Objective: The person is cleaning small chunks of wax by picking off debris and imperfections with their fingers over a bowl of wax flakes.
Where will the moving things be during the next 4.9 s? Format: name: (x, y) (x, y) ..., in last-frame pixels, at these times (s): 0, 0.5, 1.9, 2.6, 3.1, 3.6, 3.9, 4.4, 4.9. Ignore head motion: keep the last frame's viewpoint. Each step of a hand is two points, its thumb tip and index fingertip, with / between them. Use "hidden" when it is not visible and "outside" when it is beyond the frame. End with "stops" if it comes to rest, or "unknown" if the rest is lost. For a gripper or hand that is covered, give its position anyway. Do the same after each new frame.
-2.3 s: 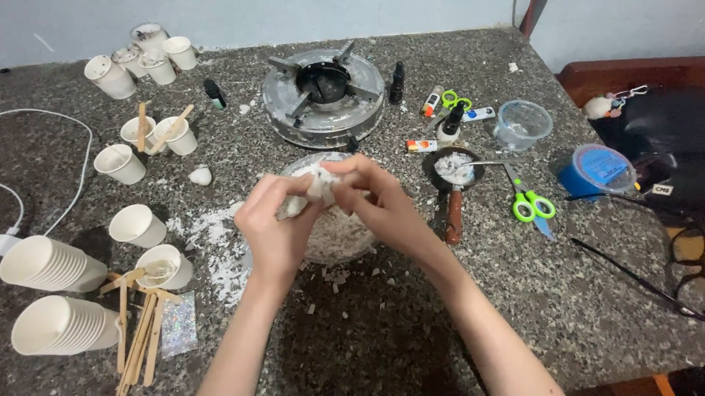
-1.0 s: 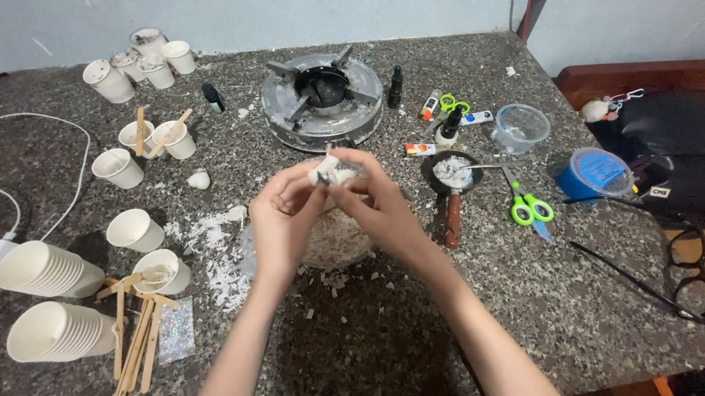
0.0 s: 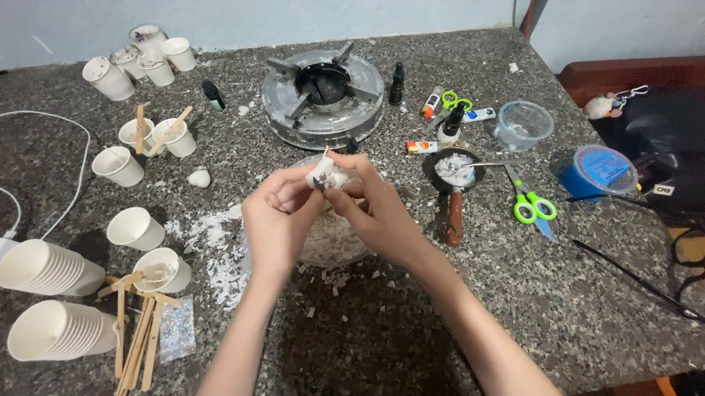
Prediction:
small dark metal blade: (321, 183) (321, 186) (326, 174) (330, 171) (326, 176) (332, 175) (331, 177) (332, 174) (325, 187)
left hand: (320, 195)/(313, 166) (322, 195)/(312, 169) (326, 200)/(314, 177) (335, 202)/(322, 181) (331, 197)/(317, 177) (325, 194)/(317, 176) (320, 189)/(317, 174) (316, 186)/(319, 171) (309, 184)/(315, 172)

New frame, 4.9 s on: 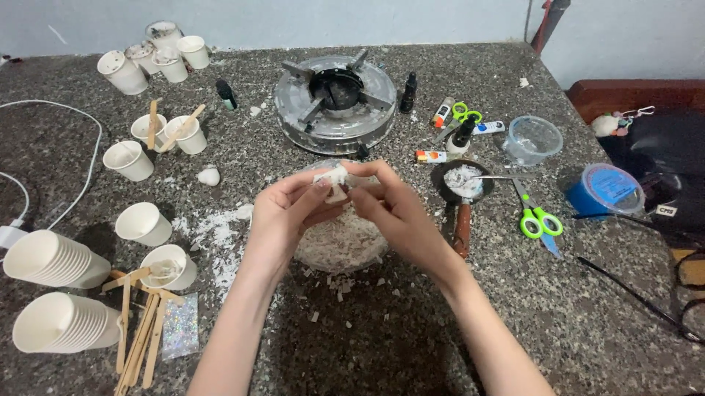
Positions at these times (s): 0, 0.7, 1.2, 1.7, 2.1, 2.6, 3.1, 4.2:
white wax piece with wick: (332, 180) (333, 182) (327, 176) (315, 161) (313, 173) (313, 172) (321, 177) (324, 176)
small dark metal blade: (345, 186) (344, 184) (346, 175) (356, 164) (348, 171) (343, 166) (323, 192) (333, 188)
left hand: (329, 182)/(333, 171) (328, 182)/(334, 172) (340, 191)/(327, 167) (314, 175)/(308, 155) (319, 180)/(313, 157) (319, 180)/(310, 150) (331, 197)/(315, 175) (327, 193)/(313, 185)
right hand: (350, 194)/(337, 176) (350, 193)/(338, 175) (355, 187)/(345, 170) (363, 170)/(351, 174) (359, 181)/(345, 174) (356, 176)/(346, 160) (330, 196)/(328, 190) (338, 188)/(339, 184)

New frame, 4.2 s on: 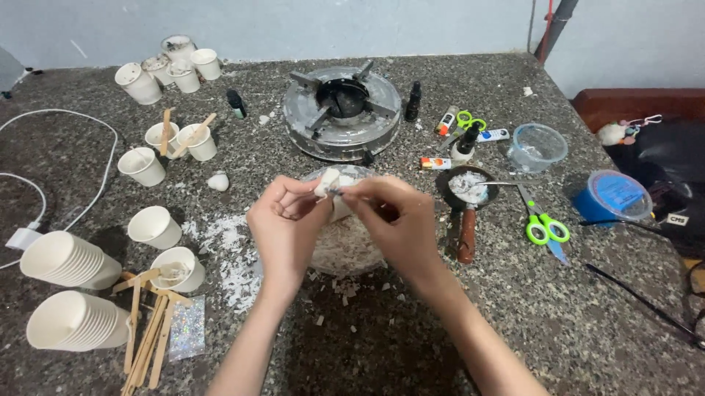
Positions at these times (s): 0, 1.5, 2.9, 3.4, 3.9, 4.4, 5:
small dark metal blade: (336, 192) (353, 174) (338, 190) (341, 185) (342, 191) stops
left hand: (331, 198)/(317, 190) (319, 193)/(305, 184) (332, 198)/(320, 160) stops
right hand: (341, 193)/(342, 189) (366, 177)/(361, 173) (345, 190)/(347, 188) (350, 185)/(350, 183) (350, 193)/(348, 188) stops

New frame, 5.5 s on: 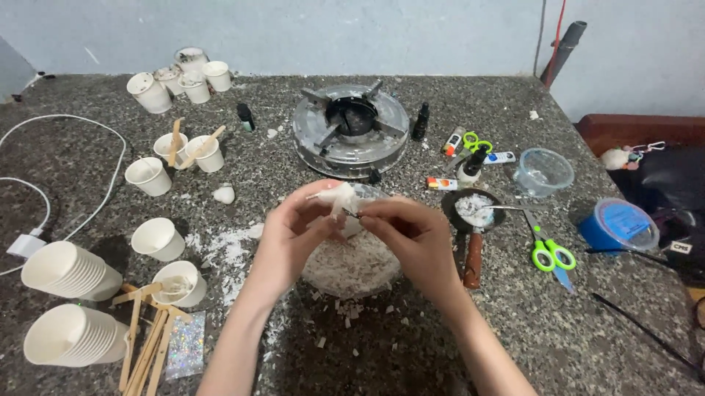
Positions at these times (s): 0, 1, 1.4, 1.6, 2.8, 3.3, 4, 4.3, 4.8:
white wax piece with wick: (340, 199) (349, 207) (346, 208) (344, 206) (350, 210) stops
small dark metal blade: (352, 213) (364, 199) (358, 208) (361, 201) (368, 203) (361, 204) (362, 203) (363, 211) (366, 210)
left hand: (342, 220)/(338, 183) (349, 228)/(347, 197) (349, 224)/(346, 195) (347, 223)/(343, 192) (348, 228)/(347, 200) stops
right hand: (360, 211)/(356, 207) (378, 205)/(372, 207) (370, 214)/(363, 214) (374, 207)/(367, 207) (377, 203)/(370, 203) (370, 213)/(362, 215) (371, 214)/(364, 219) stops

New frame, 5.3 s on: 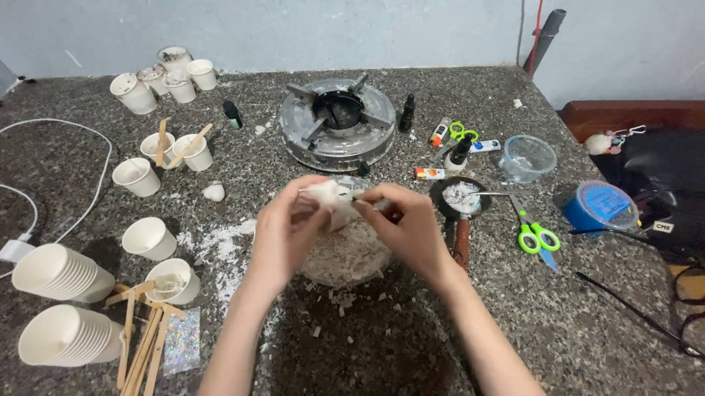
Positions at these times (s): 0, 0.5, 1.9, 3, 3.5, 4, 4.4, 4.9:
small dark metal blade: (349, 197) (341, 200) (343, 202) (343, 206) (345, 211) stops
right hand: (356, 204)/(354, 205) (347, 203)/(347, 195) (350, 210)/(348, 200) (350, 217)/(348, 207) stops

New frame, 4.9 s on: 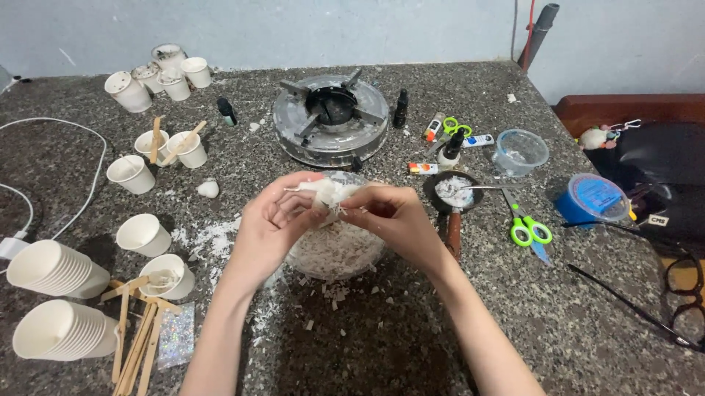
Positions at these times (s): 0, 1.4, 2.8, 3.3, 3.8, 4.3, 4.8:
small dark metal blade: (336, 208) (332, 207) (332, 196) (342, 186) (338, 189) (341, 187) (343, 184)
right hand: (336, 214)/(336, 206) (335, 215)/(335, 204) (343, 205)/(340, 200) (353, 185)/(349, 191) (346, 194)/(343, 204) stops

